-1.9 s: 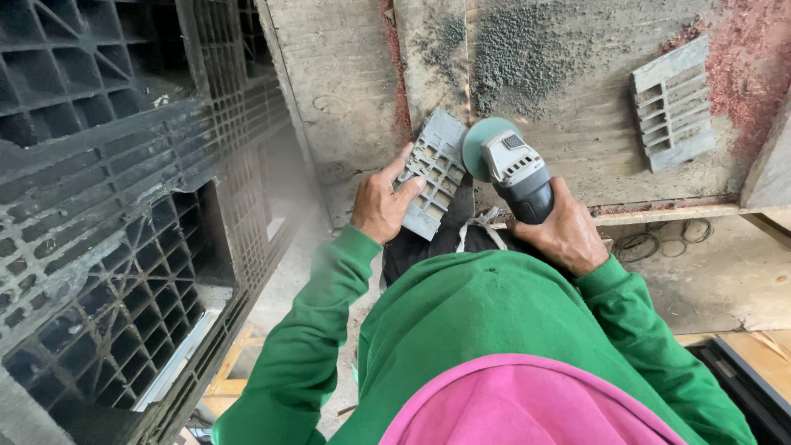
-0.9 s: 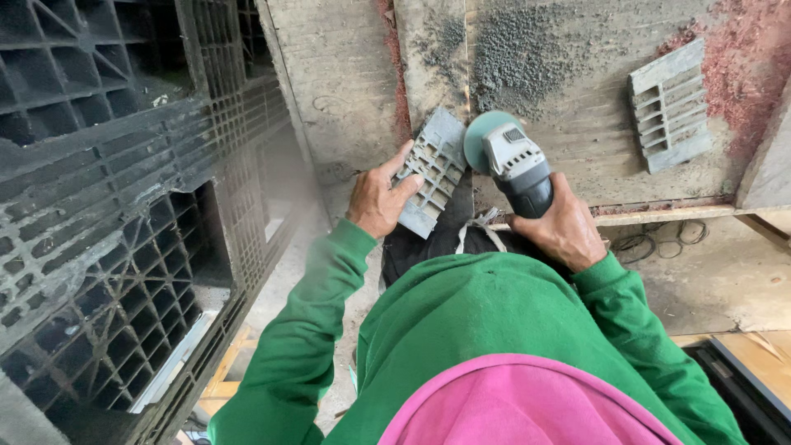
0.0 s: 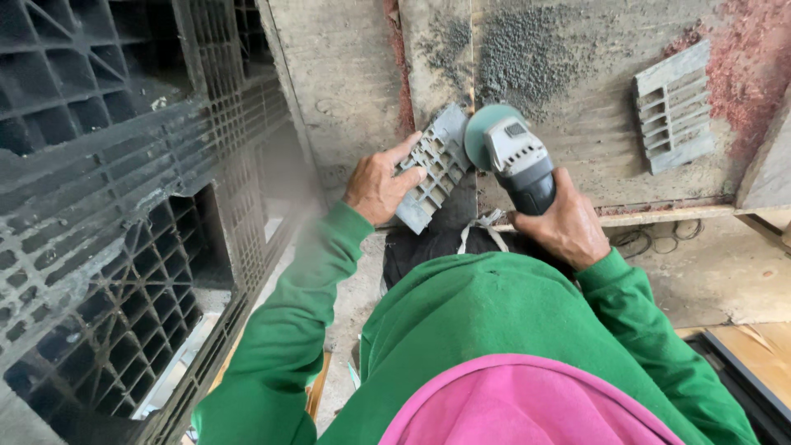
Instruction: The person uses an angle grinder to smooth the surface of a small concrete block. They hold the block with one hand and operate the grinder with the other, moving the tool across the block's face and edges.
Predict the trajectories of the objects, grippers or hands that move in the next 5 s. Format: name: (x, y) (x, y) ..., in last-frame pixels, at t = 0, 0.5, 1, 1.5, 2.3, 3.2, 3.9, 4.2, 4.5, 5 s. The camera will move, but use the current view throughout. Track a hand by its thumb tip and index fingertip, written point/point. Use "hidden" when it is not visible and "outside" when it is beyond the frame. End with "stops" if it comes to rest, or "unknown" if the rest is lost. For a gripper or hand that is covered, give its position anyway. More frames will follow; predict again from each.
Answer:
gray ribbed block: (435, 167) (435, 166) (431, 165) (431, 164) (426, 160) (437, 152) (455, 141) stops
angle grinder with green disc: (519, 163) (523, 172) (512, 170) (520, 175) (509, 175) (520, 161) stops
left hand: (424, 173)/(419, 133) (422, 171)/(417, 131) (420, 171)/(415, 132) (418, 168)/(412, 129) (417, 165)/(412, 125) (425, 159)/(415, 130) (442, 163)/(430, 136) stops

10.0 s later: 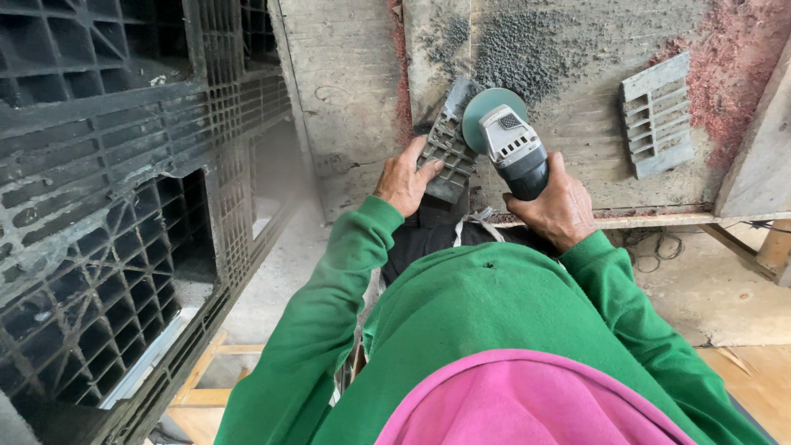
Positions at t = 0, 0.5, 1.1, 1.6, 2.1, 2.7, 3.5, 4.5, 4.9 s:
gray ribbed block: (451, 140) (450, 139) (447, 138) (426, 141) (413, 133) (413, 182) (413, 157) (410, 147) (410, 146)
angle grinder with green disc: (513, 146) (513, 146) (521, 136) (584, 148) (571, 161) (511, 180) (488, 174) (478, 157) (478, 155)
left hand: (439, 163)/(427, 137) (439, 163)/(428, 136) (438, 163)/(430, 140) (392, 168)/(389, 160) (397, 158)/(378, 159) (391, 179)/(389, 168) (393, 149)/(385, 138) (391, 142)/(382, 132) (395, 147)/(387, 127)
right hand: (507, 198)/(542, 167) (507, 198)/(543, 162) (513, 190)/(548, 158) (558, 195)/(575, 165) (558, 213)/(560, 173) (493, 232)/(518, 194) (471, 226)/(502, 201) (467, 210)/(497, 180) (466, 208)/(497, 180)

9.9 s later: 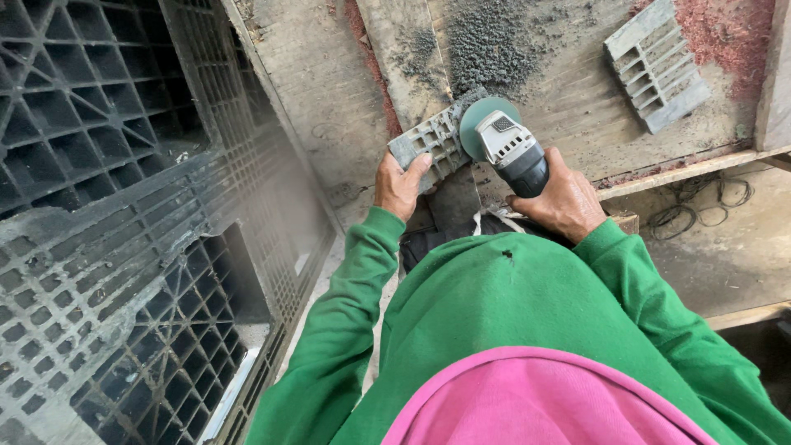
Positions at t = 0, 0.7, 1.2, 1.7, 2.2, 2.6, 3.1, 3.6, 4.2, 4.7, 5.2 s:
gray ribbed block: (441, 142) (442, 141) (446, 146) (448, 147) (443, 143) (441, 150) (443, 145) (447, 156) stops
angle grinder with green disc: (510, 150) (512, 150) (535, 131) (524, 140) (525, 133) (515, 153) (523, 134) (509, 132) (511, 135) stops
left hand: (427, 156)/(421, 146) (428, 156)/(418, 149) (430, 164)/(416, 158) (431, 164)/(421, 154) (427, 166)/(419, 156) (428, 164)/(420, 152) (426, 167)/(419, 157) (436, 166)/(422, 155) stops
right hand: (514, 201)/(542, 165) (516, 203)/(544, 166) (534, 191)/(565, 155) (524, 194)/(556, 158) (522, 192)/(555, 157) (522, 199)/(549, 161) (524, 192)/(552, 159) (514, 189)/(543, 153) (516, 191)/(543, 150) stops

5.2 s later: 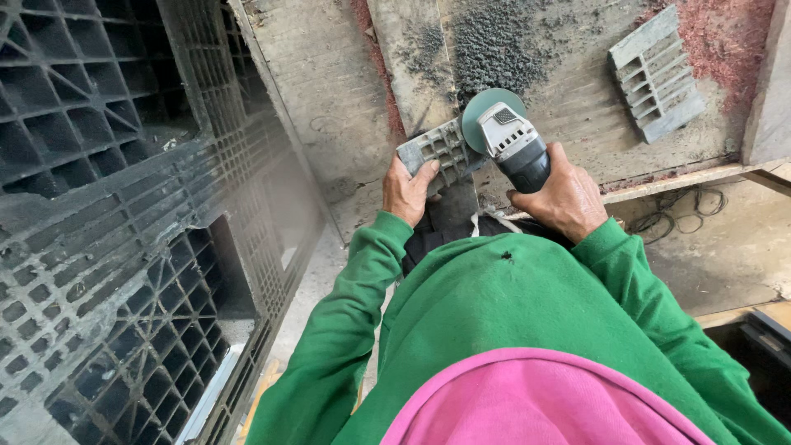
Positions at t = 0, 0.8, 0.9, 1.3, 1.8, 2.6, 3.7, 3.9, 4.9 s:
angle grinder with green disc: (513, 142) (510, 133) (517, 131) (517, 130) (519, 122) (508, 128) (512, 150) (516, 148) (512, 132)
right hand: (514, 198)/(544, 159) (512, 188)/(544, 152) (513, 186)/(545, 150) (515, 186)/(547, 148) (517, 182)/(550, 145) (513, 184)/(544, 146) (516, 203)/(547, 165) (518, 198)/(549, 162) (513, 191)/(543, 154)

